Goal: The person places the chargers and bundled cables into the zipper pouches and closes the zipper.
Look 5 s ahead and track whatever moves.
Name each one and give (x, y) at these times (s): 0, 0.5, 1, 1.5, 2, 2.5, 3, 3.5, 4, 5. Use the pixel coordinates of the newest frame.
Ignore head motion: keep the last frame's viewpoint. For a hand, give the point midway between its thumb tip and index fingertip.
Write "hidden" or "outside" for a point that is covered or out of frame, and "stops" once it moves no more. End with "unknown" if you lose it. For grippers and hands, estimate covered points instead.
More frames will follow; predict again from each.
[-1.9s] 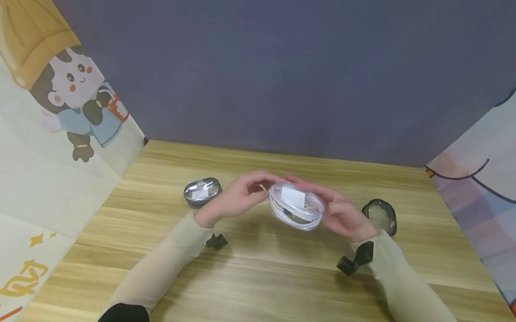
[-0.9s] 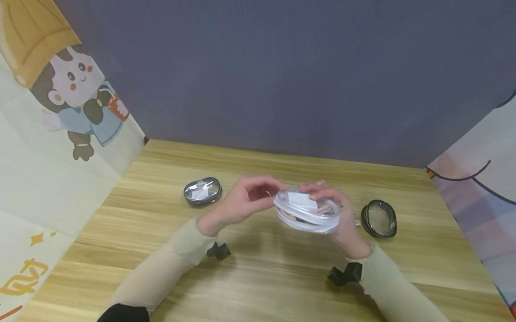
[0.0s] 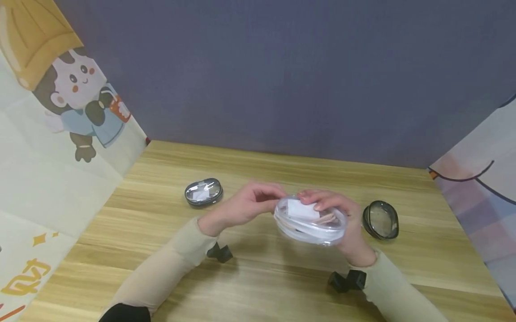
white-trimmed clear zipper pouch: (310, 221) (309, 220) (310, 211) (312, 202) (313, 199) (309, 199) (303, 197) (306, 195) (306, 196) (303, 199)
left hand: (289, 206) (291, 205) (284, 198) (280, 197) (278, 197) (276, 195) (276, 194) (277, 196) stops
right hand: (317, 219) (315, 219) (317, 212) (319, 202) (319, 199) (315, 202) (311, 200) stops

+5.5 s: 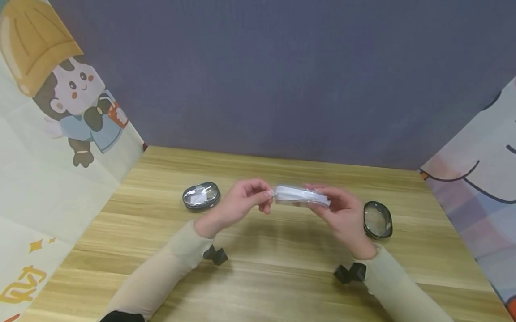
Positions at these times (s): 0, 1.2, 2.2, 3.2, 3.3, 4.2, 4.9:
left hand: (275, 197) (285, 206) (279, 199) (283, 206) (284, 207) (282, 204) (276, 202)

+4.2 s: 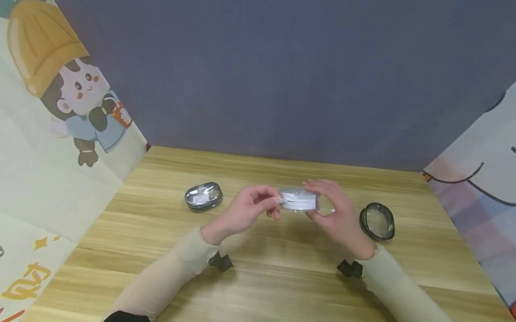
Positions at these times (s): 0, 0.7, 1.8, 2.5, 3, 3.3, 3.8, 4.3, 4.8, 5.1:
right hand: (308, 199) (322, 205) (315, 207) (319, 210) (317, 211) (315, 211) (314, 210) (313, 208) (312, 207) (310, 212)

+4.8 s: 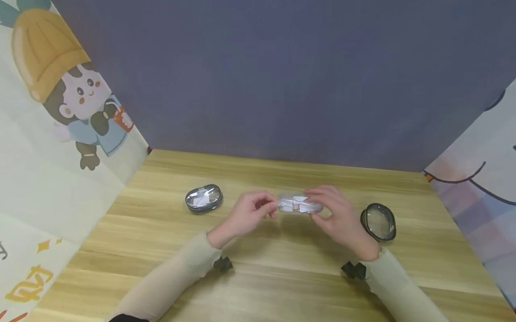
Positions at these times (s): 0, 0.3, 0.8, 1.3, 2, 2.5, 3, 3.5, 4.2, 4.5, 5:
white-trimmed clear zipper pouch: (300, 204) (294, 210) (287, 209) (280, 203) stops
black-trimmed clear zipper pouch: (378, 222) (378, 222) (378, 222) (378, 222) (378, 222) (378, 222) (372, 220) stops
left hand: (281, 208) (280, 214) (275, 214) (270, 210) (265, 206) (271, 202) (302, 210) (348, 230) (354, 224) (344, 231) (344, 234)
right hand: (312, 208) (310, 213) (301, 215) (297, 215) (306, 208) (355, 200) (378, 212) (373, 210) (380, 204) stops

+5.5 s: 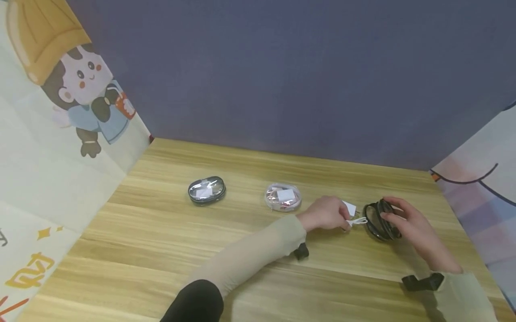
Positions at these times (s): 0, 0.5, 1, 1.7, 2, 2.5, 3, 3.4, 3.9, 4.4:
bundled white cable: (357, 221) (362, 213) (368, 216) (372, 220) (373, 225) (375, 234) (374, 239) stops
left hand: (353, 228) (361, 221) (370, 225) (377, 226) (379, 228) (373, 231) (369, 212) (361, 207) (356, 216) (347, 213)
right hand: (388, 206) (389, 207) (388, 208) (388, 208) (388, 207) (386, 207) (386, 209) (380, 212) (374, 219) (375, 220)

